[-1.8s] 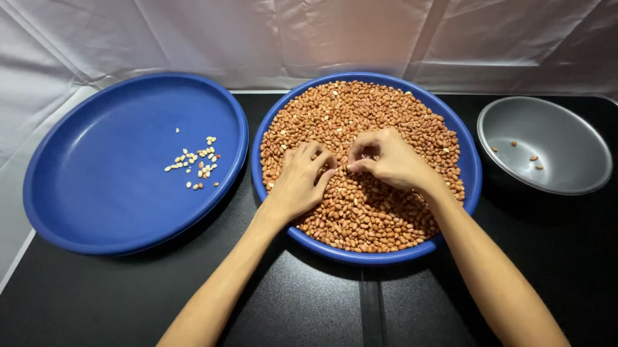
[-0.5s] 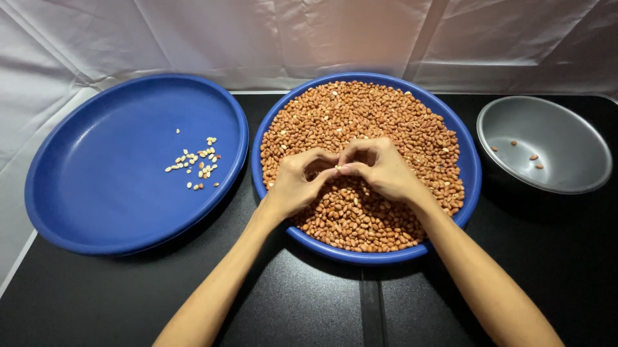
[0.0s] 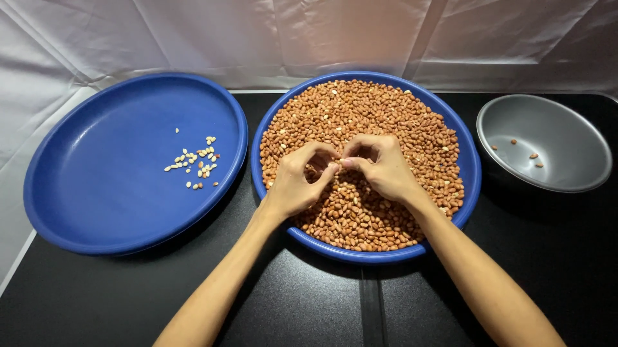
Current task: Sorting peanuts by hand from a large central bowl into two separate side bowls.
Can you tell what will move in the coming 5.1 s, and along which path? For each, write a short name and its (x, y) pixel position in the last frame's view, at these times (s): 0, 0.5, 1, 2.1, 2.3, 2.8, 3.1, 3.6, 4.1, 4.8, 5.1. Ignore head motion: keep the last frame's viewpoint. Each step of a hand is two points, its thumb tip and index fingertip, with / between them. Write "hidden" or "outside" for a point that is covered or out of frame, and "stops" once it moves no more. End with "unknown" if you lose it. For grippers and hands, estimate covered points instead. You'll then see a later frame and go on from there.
pale peanut: (338, 163) (337, 163) (337, 170) (199, 143) hidden hidden hidden hidden hidden hidden hidden
left hand: (337, 164)/(339, 154) (339, 168)/(337, 166) (343, 168)/(345, 157) (208, 149)/(207, 144) (216, 148)/(215, 137) (303, 174)/(306, 162) (307, 172)/(307, 166) (315, 161)/(314, 163) (322, 166)/(326, 168) stops
right hand: (340, 162)/(340, 159) (337, 160)/(339, 151) (332, 161)/(340, 141) (364, 144)/(365, 148) (363, 148)/(364, 144) (380, 174)/(377, 170) (385, 173)/(379, 170) (393, 164)/(387, 165) (394, 162)/(384, 161) (351, 241)/(319, 224) (380, 193)/(347, 187)

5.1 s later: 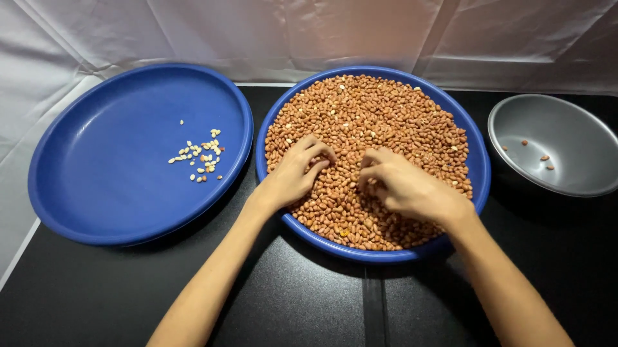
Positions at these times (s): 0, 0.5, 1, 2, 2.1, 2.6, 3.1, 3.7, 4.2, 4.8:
left hand: (329, 162)/(333, 161) (326, 159)/(333, 161) (373, 221)/(388, 212) (365, 212)/(377, 199) (371, 215)/(379, 200) (375, 223)/(381, 212) (379, 223)/(377, 208) (353, 198)/(360, 193) (350, 199)/(364, 181) (351, 212)/(354, 195)
right hand: (387, 192)/(354, 184) (404, 155)/(396, 159) (404, 158)/(399, 153) (403, 207)/(410, 201) (400, 209)/(408, 203) (398, 219)/(411, 206) (398, 213)/(406, 203) (431, 192)/(429, 196) (405, 200)/(411, 195) (406, 205)/(417, 200)

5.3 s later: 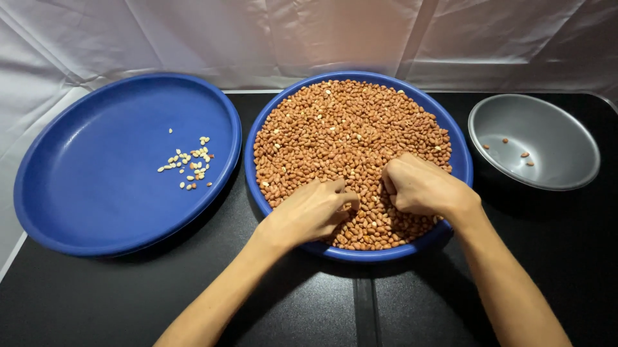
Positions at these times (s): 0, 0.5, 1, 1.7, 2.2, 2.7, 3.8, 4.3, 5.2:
left hand: (344, 214)/(354, 203) (352, 213)/(358, 212) (348, 218)/(353, 213) (336, 215)/(348, 198) (343, 227)/(345, 211) (343, 225)/(341, 219) (327, 214)/(335, 199) (337, 243)/(330, 229) (322, 222)/(318, 216)
right hand: (395, 203)/(408, 199) (394, 199)/(401, 194) (387, 193)/(376, 188) (372, 231)/(374, 218) (372, 230)/(378, 228) (369, 232)/(376, 225) (360, 235)/(366, 233) (369, 220)/(370, 218) (344, 228)/(347, 226)

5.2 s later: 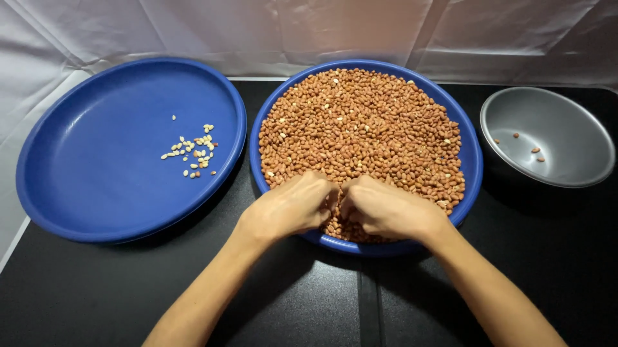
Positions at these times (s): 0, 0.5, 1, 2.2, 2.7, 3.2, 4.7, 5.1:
reddish-brown peanut: hidden hidden (356, 206) hidden (498, 141) stops
left hand: (327, 217)/(323, 210) (327, 231)/(324, 224) (335, 220)/(333, 217) (351, 220)/(352, 226) (364, 243)/(357, 232) (346, 211)/(340, 204) (347, 198)/(349, 191) (329, 201)/(337, 194)
right hand: (349, 223)/(352, 222) (363, 231)/(365, 226) (361, 207)/(354, 218) (512, 128)/(508, 106) (401, 210)/(405, 203) (379, 233)/(383, 230) (392, 180)/(389, 176) (380, 196)/(380, 194)

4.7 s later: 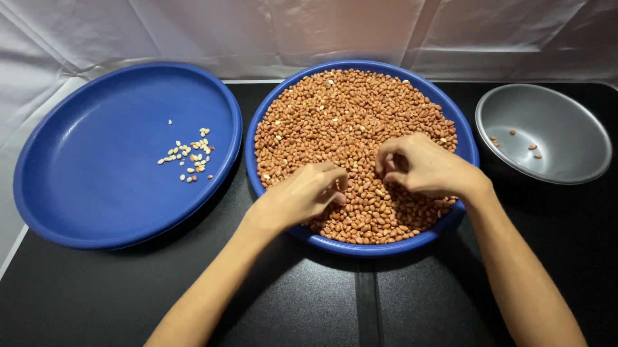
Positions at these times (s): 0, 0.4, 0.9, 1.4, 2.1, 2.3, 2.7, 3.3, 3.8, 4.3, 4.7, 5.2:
reddish-brown peanut: hidden hidden hidden hidden hidden hidden (350, 179) (349, 180) (272, 146) hidden hidden hidden
left hand: (342, 199)/(344, 191) (324, 202)/(333, 194) (323, 200)/(336, 191) (350, 202)/(353, 190) (351, 207)/(362, 194) (348, 202)/(359, 189) (348, 181)/(353, 175) (347, 186)/(348, 176) (273, 155)/(273, 146) (204, 146)/(208, 130) (325, 187)/(326, 160) (340, 179)/(353, 164)
right hand: (387, 180)/(384, 175) (375, 196)/(375, 194) (366, 193)/(368, 194) (365, 197)/(368, 196) (372, 199)/(368, 196) (368, 197)/(360, 192) (354, 185)/(353, 177) (354, 187)/(354, 181) (365, 171)/(362, 165) (382, 158)/(375, 156) (390, 152)/(391, 132) (369, 162)/(355, 147)

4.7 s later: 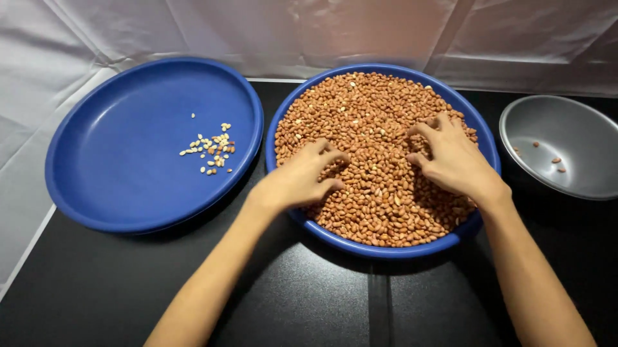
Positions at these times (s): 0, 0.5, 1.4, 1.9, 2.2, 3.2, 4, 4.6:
left hand: (343, 188)/(345, 161) (358, 181)/(372, 166) (371, 191)/(379, 181) (364, 177)/(367, 162) (359, 176)/(362, 168) (362, 175)/(360, 171) (358, 180)/(359, 175) (359, 182)/(362, 174)
right hand: (409, 157)/(412, 137) (388, 165)/(376, 150) (391, 190)/(383, 168) (387, 158)/(387, 156) (379, 165)/(379, 161) (471, 173)/(465, 163) (424, 197)/(422, 183) (430, 190)/(424, 183)

